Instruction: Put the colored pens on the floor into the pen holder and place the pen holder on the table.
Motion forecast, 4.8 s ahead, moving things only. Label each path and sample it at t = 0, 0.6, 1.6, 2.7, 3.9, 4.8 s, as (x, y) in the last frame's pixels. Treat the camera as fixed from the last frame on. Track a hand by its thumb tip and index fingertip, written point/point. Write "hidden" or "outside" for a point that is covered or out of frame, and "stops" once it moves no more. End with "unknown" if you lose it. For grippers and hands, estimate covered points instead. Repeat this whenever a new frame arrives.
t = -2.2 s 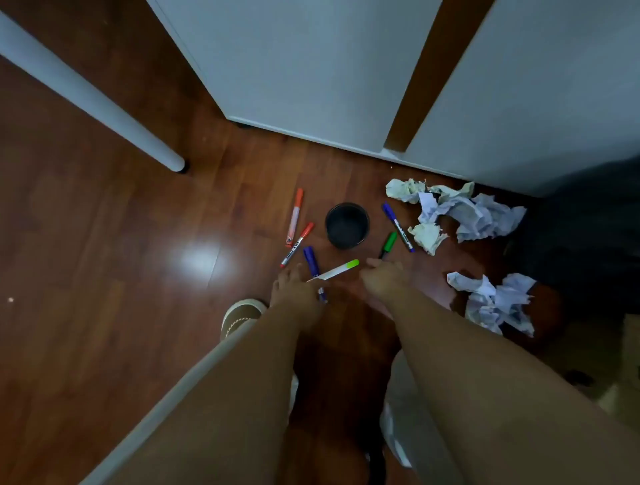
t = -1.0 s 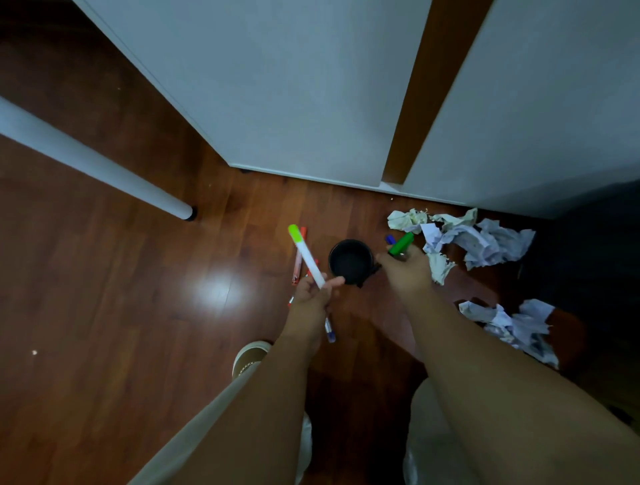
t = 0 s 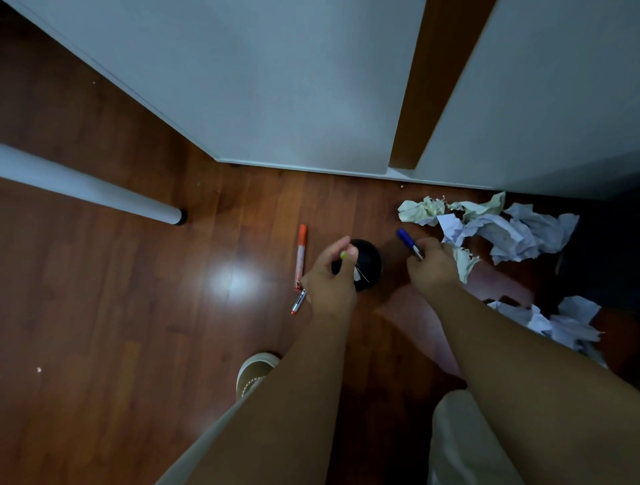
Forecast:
white pen with lime cap: (351, 266) (334, 258) stops
slim blue marker: (410, 244) (400, 245) (369, 275) (355, 250) stops
slim red marker: (299, 301) (308, 280) (310, 270) (340, 267) stops
thick blue marker: (321, 345) (321, 345) (321, 345) (328, 310) (368, 257) (290, 237)
orange marker: (300, 256) (300, 256) (300, 256) (300, 262) (280, 285) (325, 257)
left hand: (354, 249)/(350, 239) (310, 306)/(289, 296) (341, 284)/(335, 269) (298, 287)/(292, 290) (315, 294)/(308, 289) (335, 260)/(310, 243)
right hand: (415, 259)/(417, 243) (416, 258)/(416, 242) (375, 264)/(383, 243) (330, 343)/(339, 332) (364, 249)/(365, 254) (386, 234)/(394, 226)

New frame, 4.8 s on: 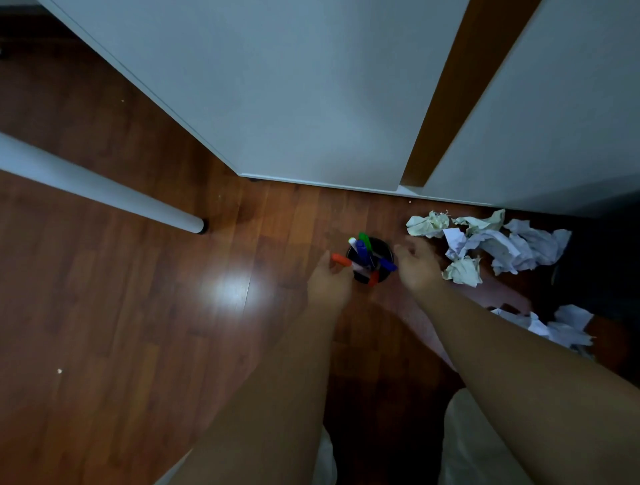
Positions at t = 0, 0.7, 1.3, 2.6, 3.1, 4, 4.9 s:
left hand: (352, 268)/(327, 252) (325, 233)/(336, 234) unknown
right hand: (398, 245)/(404, 238) (396, 225)/(382, 231) unknown

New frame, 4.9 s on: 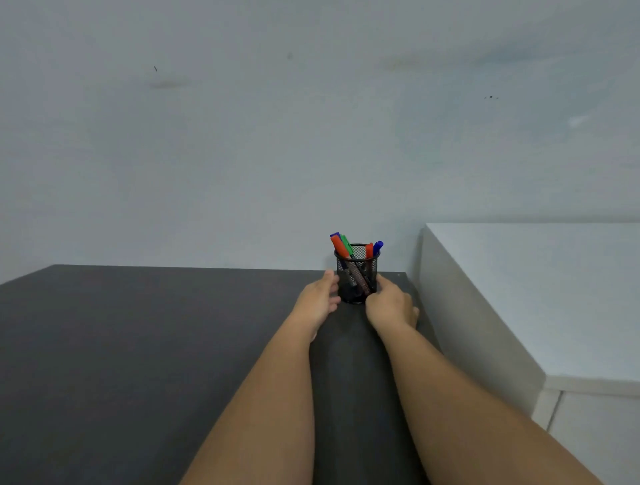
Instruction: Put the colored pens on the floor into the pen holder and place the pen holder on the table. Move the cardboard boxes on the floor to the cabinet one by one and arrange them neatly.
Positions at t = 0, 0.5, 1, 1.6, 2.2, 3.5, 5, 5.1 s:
black mesh pen holder: (357, 275) (356, 264) (354, 262) stops
left hand: (331, 272)/(337, 280) (333, 261)/(339, 270) (334, 259)/(338, 266) (327, 320)/(331, 309) (375, 428)/(359, 393) unknown
right hand: (379, 292)/(377, 271) (374, 281)/(371, 263) (371, 282)/(367, 264) (356, 324)/(356, 312) outside/(399, 450) unknown

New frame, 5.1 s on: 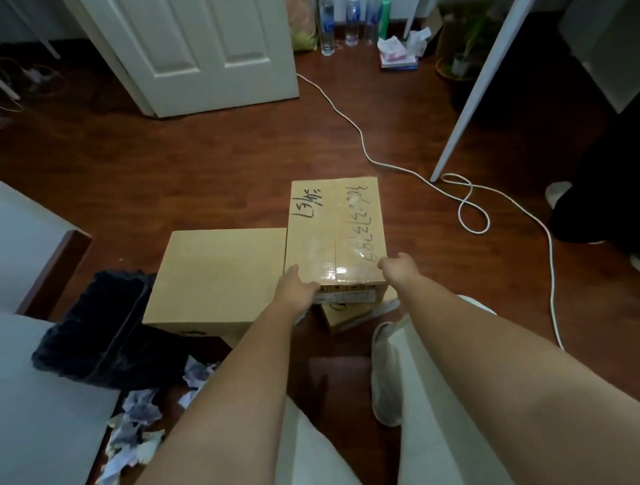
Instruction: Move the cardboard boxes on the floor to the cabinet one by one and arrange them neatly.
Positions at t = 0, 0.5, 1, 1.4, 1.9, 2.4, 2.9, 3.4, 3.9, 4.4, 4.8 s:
cardboard box marked 54/57: (336, 238) (340, 236) (349, 240) (336, 216) outside hidden hidden hidden hidden hidden hidden
left hand: (317, 283)/(295, 266) (325, 282)/(295, 268) (325, 269)/(300, 261) (301, 232)/(277, 227) (36, 183)/outside unknown
right hand: (382, 263)/(396, 258) (375, 266)/(381, 259) (383, 256)/(393, 264) (370, 221)/(395, 219) (188, 103)/(253, 74) unknown

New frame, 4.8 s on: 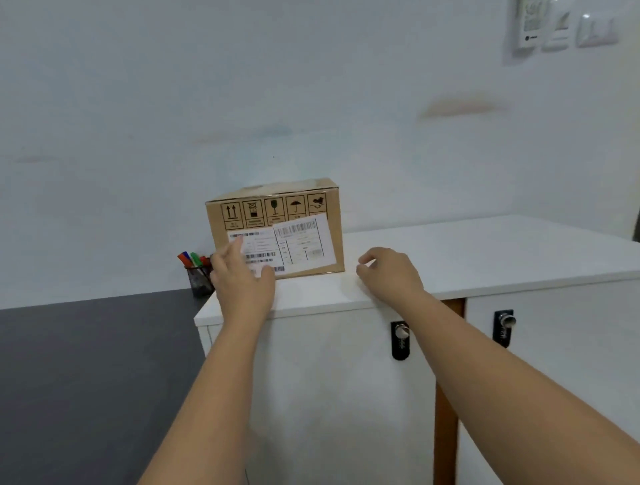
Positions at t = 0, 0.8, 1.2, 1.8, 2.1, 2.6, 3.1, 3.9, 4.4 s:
cardboard box marked 54/57: (277, 230) hidden hidden hidden hidden hidden hidden (292, 232) (292, 232)
PICO cardboard box: outside outside outside outside outside outside outside outside (551, 239)
left hand: (264, 266)/(241, 237) outside outside outside outside outside outside outside/(570, 162) (543, 241)/(485, 187)
right hand: (360, 262)/(358, 258) outside unknown

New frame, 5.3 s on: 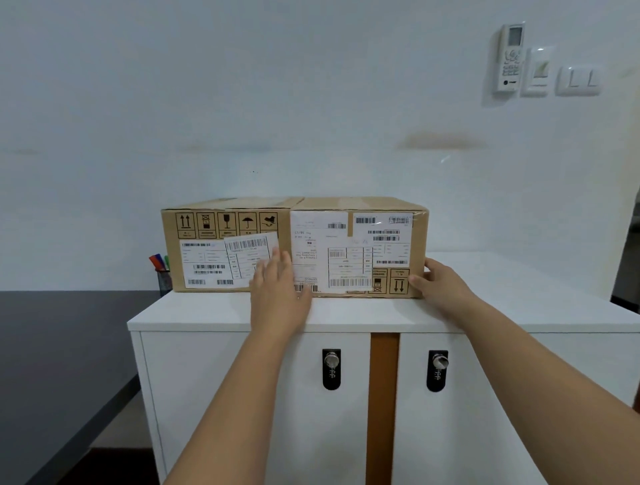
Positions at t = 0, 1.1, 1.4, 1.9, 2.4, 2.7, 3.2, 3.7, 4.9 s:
PICO cardboard box: (357, 248) (332, 248) (332, 248) hidden hidden hidden hidden hidden hidden
cardboard box with torn tape patch: hidden hidden hidden hidden outside outside hidden hidden (528, 269)
left hand: (308, 281)/(281, 250) (510, 405)/(504, 368) outside outside outside outside outside outside (462, 287)/(442, 243)
right hand: (410, 277)/(404, 262) (610, 419)/(586, 397) outside unknown

